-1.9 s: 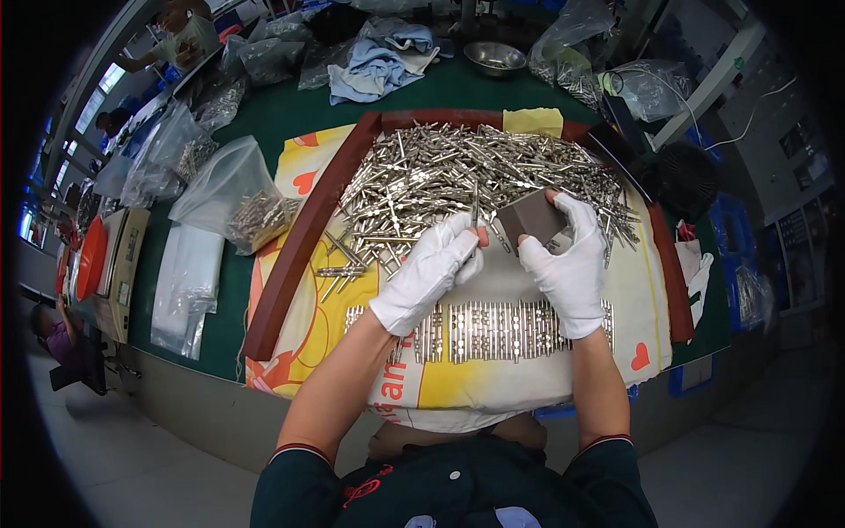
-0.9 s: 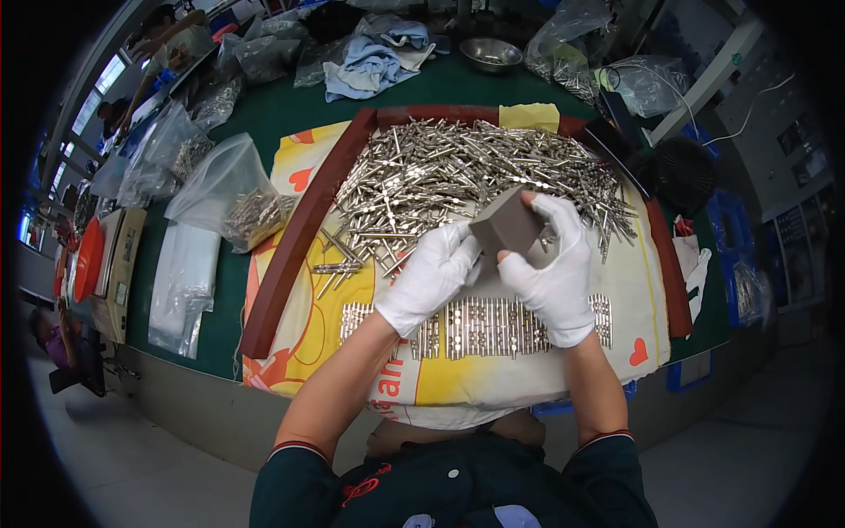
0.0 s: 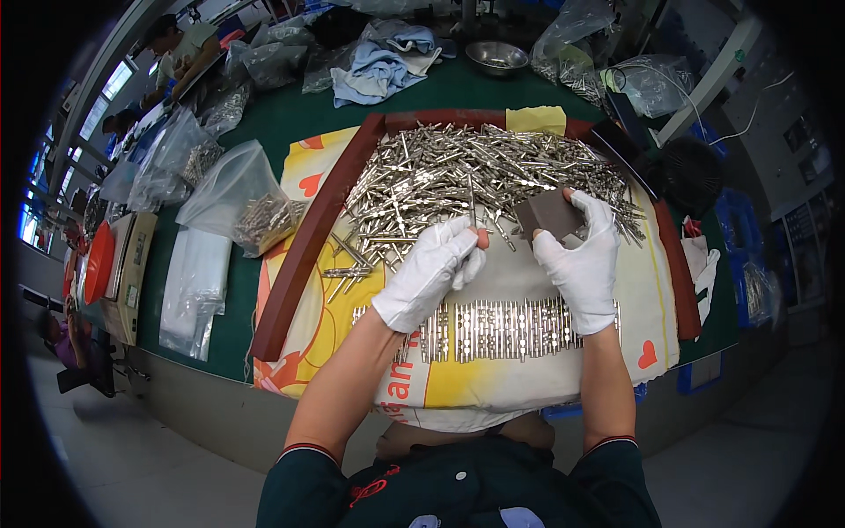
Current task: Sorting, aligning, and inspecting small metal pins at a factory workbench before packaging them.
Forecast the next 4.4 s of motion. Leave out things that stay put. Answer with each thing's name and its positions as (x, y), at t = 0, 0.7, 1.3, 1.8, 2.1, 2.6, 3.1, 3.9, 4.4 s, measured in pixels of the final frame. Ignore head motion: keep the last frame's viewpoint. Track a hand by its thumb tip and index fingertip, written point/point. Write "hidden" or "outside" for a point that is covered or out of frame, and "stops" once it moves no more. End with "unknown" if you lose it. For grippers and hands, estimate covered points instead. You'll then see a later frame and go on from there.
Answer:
brown sanding sponge block: (549, 215) (510, 230) (552, 214) stops
silver metal pin: (473, 211) (473, 211) (473, 210) (486, 209) (489, 213) (482, 219) (496, 227) stops
left hand: (473, 229)/(480, 250) (480, 230)/(490, 241) (477, 229)/(481, 246) (484, 235)/(498, 246) (483, 237)/(501, 246) (486, 244)/(495, 257) (487, 242)/(502, 249) (483, 240)/(507, 237) (481, 242)/(507, 241)
right hand: (536, 234)/(563, 196) (504, 257)/(531, 208) (538, 231)/(568, 194) stops

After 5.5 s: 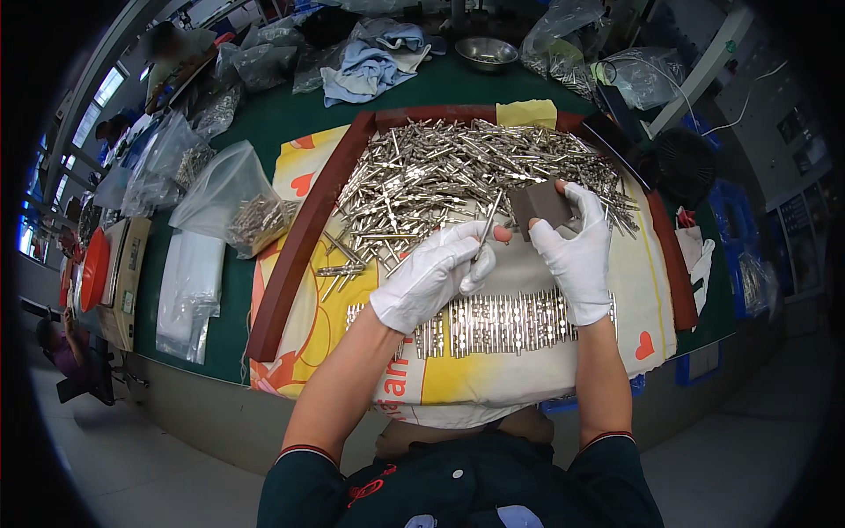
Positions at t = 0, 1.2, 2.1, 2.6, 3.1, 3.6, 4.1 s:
brown sanding sponge block: (540, 207) (664, 208) (651, 224) stops
silver metal pin: (488, 226) (417, 283) (407, 323) (407, 328) hidden hidden hidden
left hand: (477, 237)/(502, 240) (414, 299)/(421, 298) (402, 349)/(399, 326) (404, 354)/(394, 337) (356, 345)/(346, 331) (356, 346)/(348, 333) (339, 345)/(330, 334)
right hand: (528, 223)/(555, 186) (659, 226)/(679, 198) (539, 334)/(541, 299) (466, 388)/(463, 340) (445, 400)/(439, 345) (453, 396)/(442, 346) (487, 394)/(488, 352)

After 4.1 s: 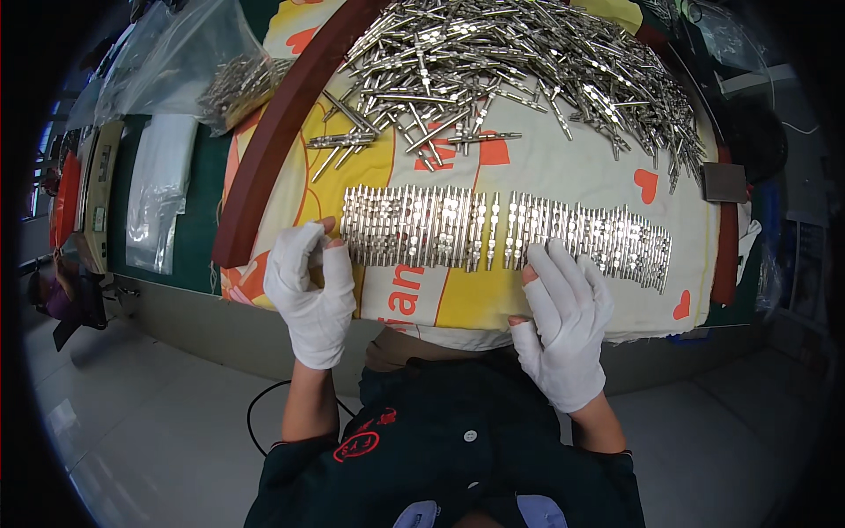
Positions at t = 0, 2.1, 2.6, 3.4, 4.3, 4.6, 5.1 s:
row of aligned metal pins: (512, 231) (506, 220) (506, 219) (497, 228) (494, 239) stops
left hand: (333, 241)/(322, 227) (482, 264)/(471, 212) (487, 265)/(473, 222) (410, 270)/(416, 243) (392, 258)/(392, 235) stops
right hand: (514, 322)/(528, 272) (551, 209)/(514, 182) (536, 208)/(518, 191) (562, 301)/(572, 257) (558, 305)/(564, 263) (602, 299)/(611, 264) (585, 301)/(591, 269)

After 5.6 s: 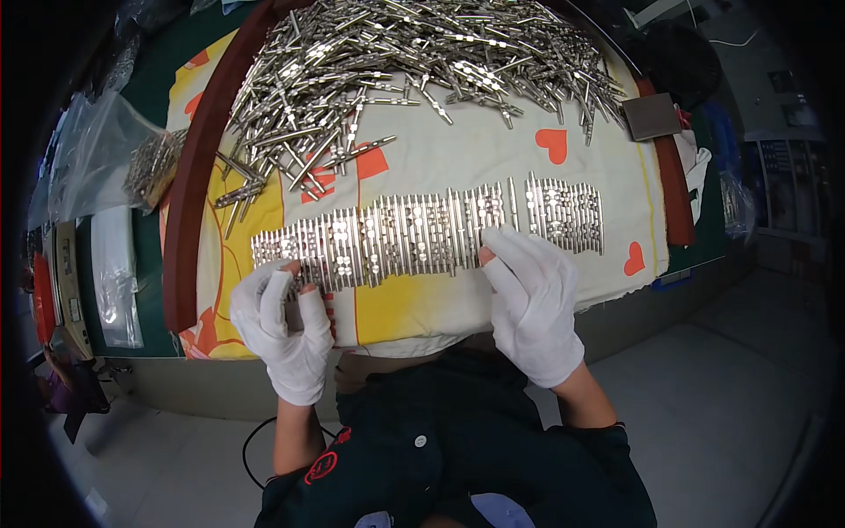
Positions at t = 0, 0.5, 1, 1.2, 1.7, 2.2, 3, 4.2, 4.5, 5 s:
row of aligned metal pins: (430, 234) (438, 234) (439, 234) (439, 234) (440, 234) (442, 232) (448, 233) (444, 233) stops
left hand: (301, 287)/(284, 268) (298, 289)/(282, 270) (297, 289)/(280, 268) (296, 290)/(280, 268) (296, 291)/(280, 268) (294, 290)/(280, 268) (291, 289)/(279, 267) (283, 289)/(274, 264) stops
right hand: (508, 285)/(490, 251) (542, 278)/(538, 245) (538, 276)/(528, 245) (537, 279)/(530, 245) (542, 279)/(547, 240) (541, 279)/(543, 240) (548, 279)/(547, 243) (568, 276)/(572, 251) (578, 267)/(591, 248) (587, 259)/(585, 240)

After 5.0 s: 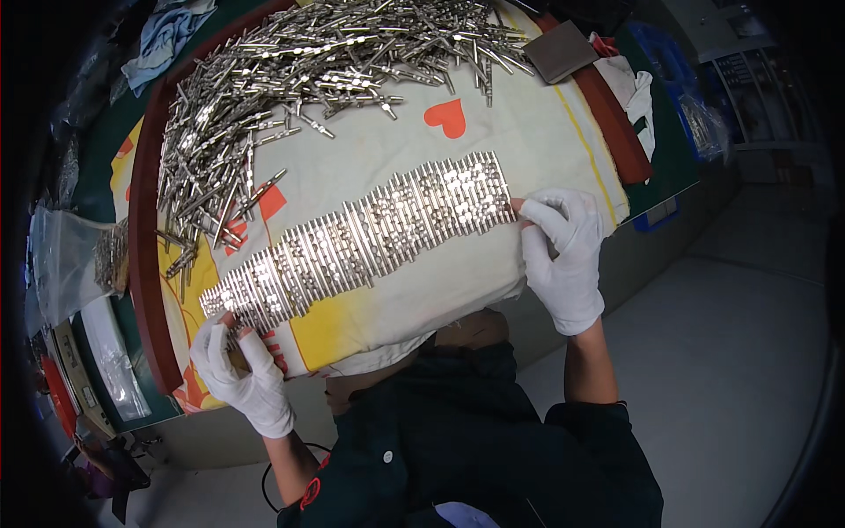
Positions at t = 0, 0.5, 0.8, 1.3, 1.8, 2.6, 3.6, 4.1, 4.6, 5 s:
left hand: (238, 335)/(218, 321) (398, 262)/(441, 184) (434, 270)/(495, 180) (442, 264)/(498, 178) (461, 264)/(517, 179) (452, 270)/(511, 180) (466, 259)/(515, 168) (337, 316)/(379, 193) (354, 316)/(400, 200) (356, 319)/(396, 194)
right hand: (528, 224)/(516, 206) (571, 188)/(567, 170) (572, 190)/(570, 173) (569, 189)/(566, 176) (571, 189)/(568, 176) (571, 191)/(567, 176) (570, 188)/(566, 173) (575, 186)/(572, 170) (583, 185)/(579, 169) (583, 181)/(580, 166)

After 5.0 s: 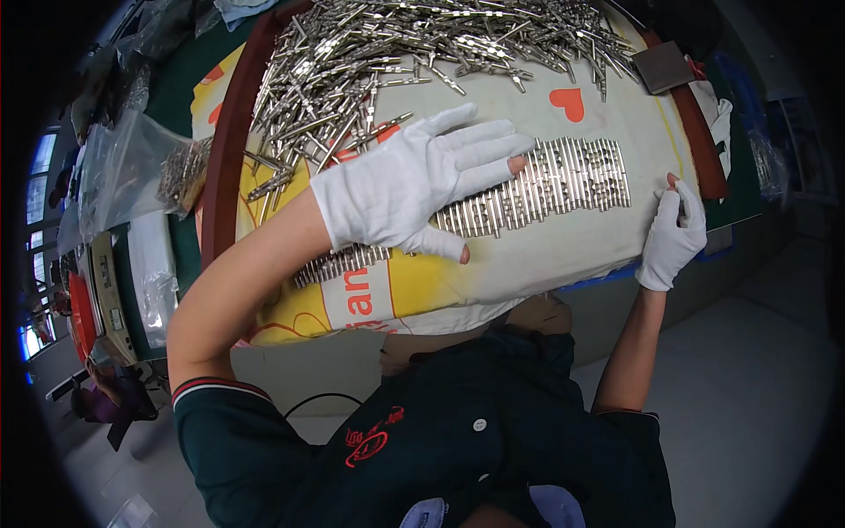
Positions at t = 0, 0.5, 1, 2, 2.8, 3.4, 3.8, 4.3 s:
row of aligned metal pins: (465, 209) (431, 205) (427, 209) hidden (392, 217) (418, 206) (418, 206) (425, 205)
left hand: (461, 272)/(524, 159) (353, 310)/(377, 193) (371, 301)/(398, 195) unknown
right hand: (669, 191)/(668, 176) (677, 191)/(678, 177) (678, 189)/(679, 175) (682, 187)/(681, 173) (684, 187)/(684, 173) (684, 187)/(683, 173) (680, 186)/(680, 170) (375, 188)/(346, 188)

